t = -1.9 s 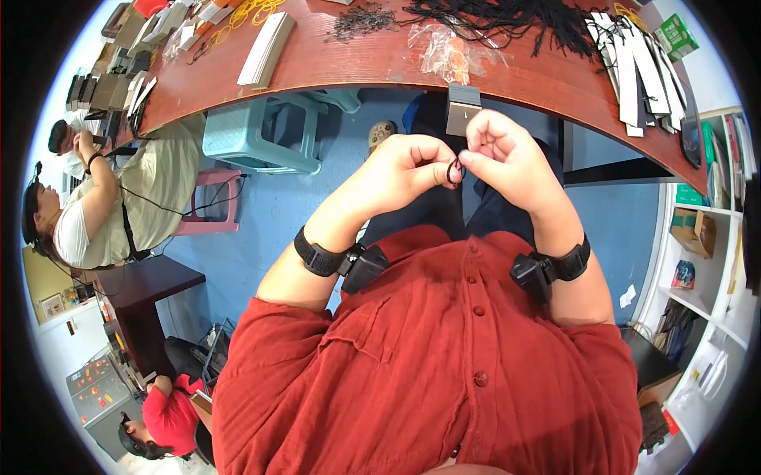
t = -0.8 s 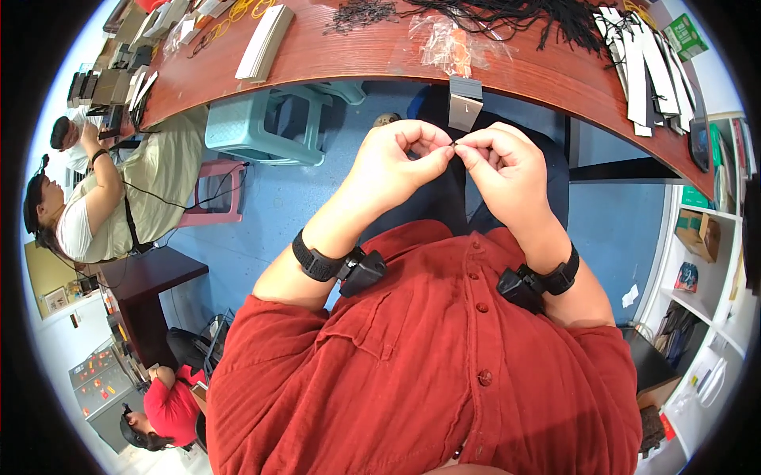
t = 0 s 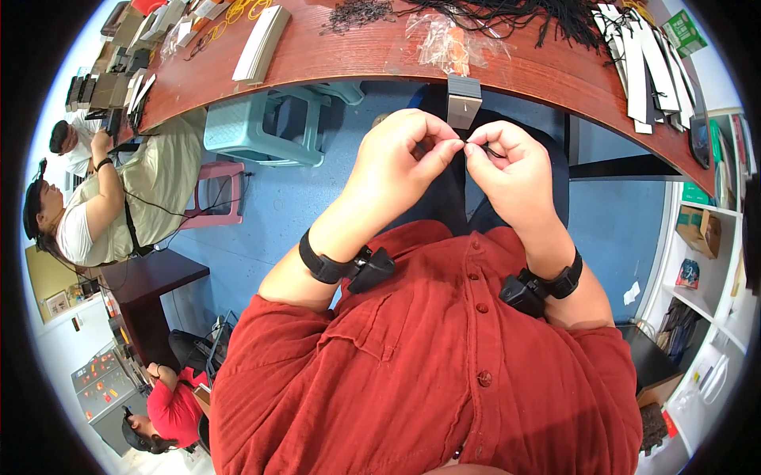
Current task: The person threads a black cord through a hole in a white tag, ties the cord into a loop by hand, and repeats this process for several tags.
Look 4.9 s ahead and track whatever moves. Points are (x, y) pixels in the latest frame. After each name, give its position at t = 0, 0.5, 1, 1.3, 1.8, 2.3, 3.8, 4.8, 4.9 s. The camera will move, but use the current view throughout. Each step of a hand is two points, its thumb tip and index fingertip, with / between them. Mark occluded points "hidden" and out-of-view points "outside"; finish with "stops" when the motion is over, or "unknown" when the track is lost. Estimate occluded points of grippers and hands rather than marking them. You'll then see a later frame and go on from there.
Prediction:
grey and white paper tag: (461, 112) (461, 112) (461, 112) (461, 112) (461, 112) (461, 112) (463, 121) (474, 153) (477, 152)
black cord: (473, 145) (473, 145) (453, 165) (459, 160) (459, 164) (470, 122) (471, 127) (461, 137) hidden
left hand: (456, 147)/(447, 142) (453, 147)/(454, 129) (443, 143)/(442, 144) (451, 145)/(448, 143) (457, 168)/(463, 152) (457, 166)/(454, 167) (445, 144)/(449, 102) (451, 126)/(464, 128) (454, 134)/(464, 139)
right hand: (464, 149)/(466, 143) (468, 149)/(468, 146) (464, 164)/(456, 164) (466, 161)/(460, 152) (468, 160)/(462, 158) (477, 135)/(467, 132) (477, 139)/(476, 111) (481, 151)/(485, 171) (483, 150)/(487, 171)

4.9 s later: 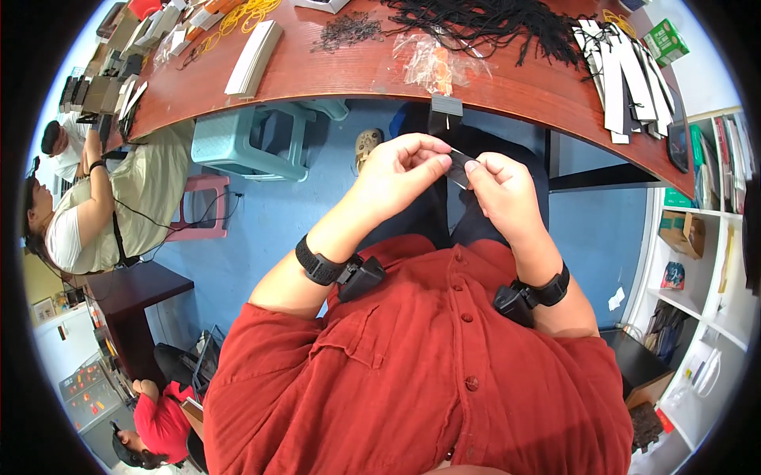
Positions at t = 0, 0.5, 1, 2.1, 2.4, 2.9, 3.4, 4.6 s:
grey and white paper tag: (459, 169) (429, 157) (460, 229) (659, 77) hidden hidden hidden hidden
grey and white paper tag: (250, 57) (250, 57) (250, 57) (257, 46) (253, 32) (446, 143) (454, 143) (445, 130)
left hand: (437, 151)/(447, 156) (446, 188)/(458, 185) (446, 190)/(441, 189) (257, 60)/(240, 49) (255, 53)/(241, 41) (442, 152)/(443, 154) (444, 155)/(443, 151) (422, 66)/(448, 73)
right hand: (465, 166)/(469, 186) (452, 186)/(459, 186) (449, 182)/(444, 198) (664, 84)/(666, 76) (605, 95)/(606, 83) (454, 150)/(455, 150) (457, 151)/(462, 154) (528, 145)/(523, 142)

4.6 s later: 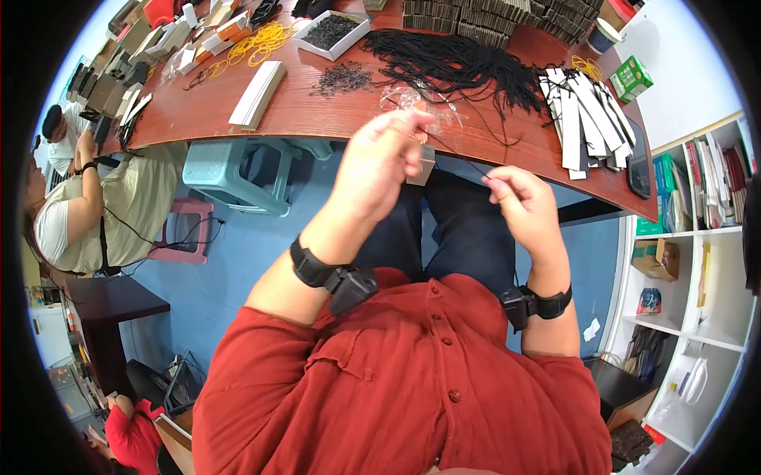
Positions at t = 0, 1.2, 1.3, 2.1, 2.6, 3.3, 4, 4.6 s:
black cord: (458, 156) (473, 192) (472, 192) (449, 212) (448, 223) (437, 219) (428, 217) (444, 200)
left hand: (407, 117)/(427, 123) (380, 211)/(385, 208) (376, 206)/(382, 202) (396, 212)/(405, 206) (425, 227)/(430, 215) (422, 225)/(429, 217) (419, 214)/(417, 210) (365, 143)/(364, 140)
right hand: (493, 184)/(489, 182) (603, 185)/(593, 200) (603, 185)/(593, 200) (515, 201)/(493, 228) (488, 210)/(472, 241) (445, 208)/(427, 218) (429, 221)/(429, 222) (448, 206)/(450, 204)

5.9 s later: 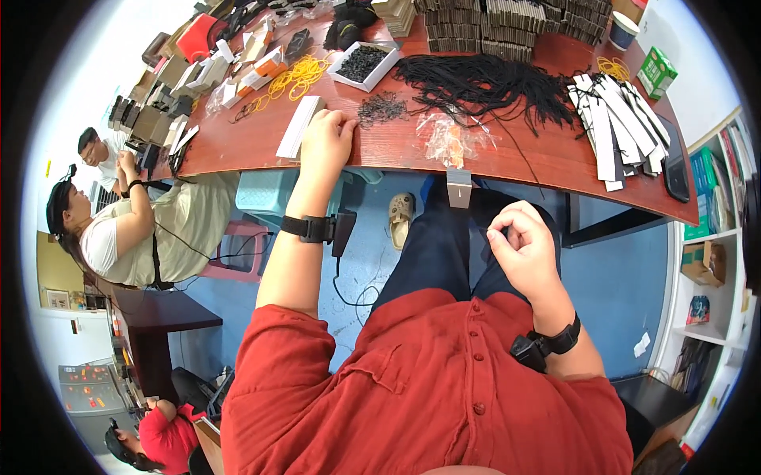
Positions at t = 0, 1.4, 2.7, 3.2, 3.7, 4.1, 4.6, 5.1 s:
black cord: (499, 233) (478, 203) (481, 206) (486, 201) (488, 204) (484, 204) (479, 214) (472, 219)
left hand: (351, 122)/(346, 117) (382, 119)/(383, 111) (359, 119)/(356, 116) (431, 166)/(432, 152) (471, 209)/(460, 201) (472, 211)/(463, 211) (469, 208)/(471, 200) (466, 208)/(467, 206)
right hand: (493, 236)/(497, 234) (483, 208)/(488, 211) (487, 213)/(490, 214) (491, 208)/(495, 208) (490, 211)/(498, 213) (486, 208)/(490, 210) (482, 215)/(484, 212) (473, 214)/(468, 216)

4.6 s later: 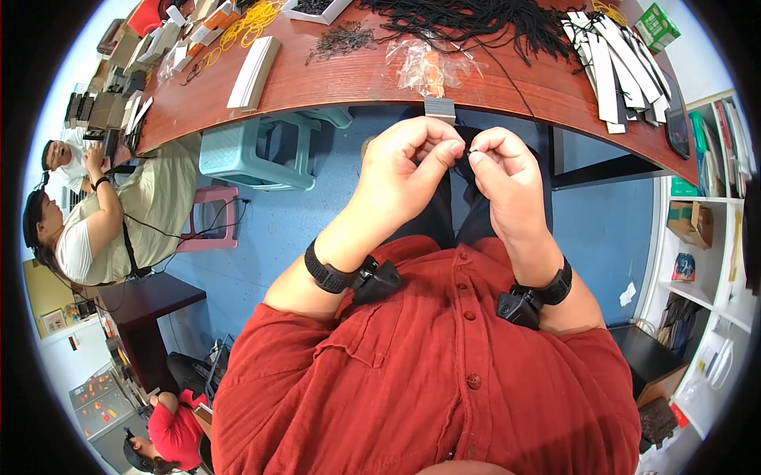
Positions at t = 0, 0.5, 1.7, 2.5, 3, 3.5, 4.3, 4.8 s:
black cord: (467, 154) (458, 160) (440, 199) (453, 171) (461, 158) (475, 162) (456, 173) (456, 183)
left hand: (454, 147)/(456, 138) (450, 147)/(451, 146) (450, 208)/(442, 210) (448, 175)/(447, 173) (446, 162)/(447, 159) (451, 165)/(447, 163) (447, 167)/(444, 166) (451, 179)/(449, 175)
right hand: (472, 155)/(473, 152) (459, 154)/(453, 157) (450, 198)/(447, 190) (462, 175)/(463, 169) (465, 179)/(462, 160) (465, 165)/(469, 161) (461, 172)/(459, 165) (460, 180)/(461, 175)

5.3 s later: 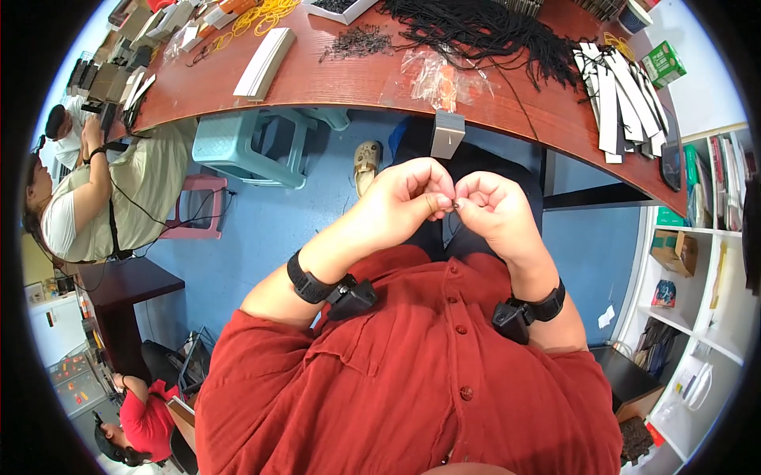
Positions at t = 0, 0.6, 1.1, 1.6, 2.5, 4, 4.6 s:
grey and white paper tag: (446, 144) (446, 144) (446, 144) (447, 146) (456, 170) (629, 85) hidden
black cord: (454, 205) (451, 153) (457, 155) (458, 160) (448, 155) hidden hidden
grey and white paper tag: (260, 62) (260, 62) (260, 62) (260, 62) (260, 62) (264, 48) (433, 150)
left hand: (451, 203)/(450, 198) (440, 196)/(437, 194) (430, 190)/(429, 174) (431, 176)/(437, 137) (443, 150)/(441, 153) (272, 50)/(256, 37) (428, 169)/(424, 167)
right hand: (455, 201)/(454, 198) (463, 165)/(450, 166) (460, 159)/(458, 162) (460, 172)/(462, 145) (460, 179)/(470, 198) (625, 83)/(639, 70) (465, 171)/(466, 160)

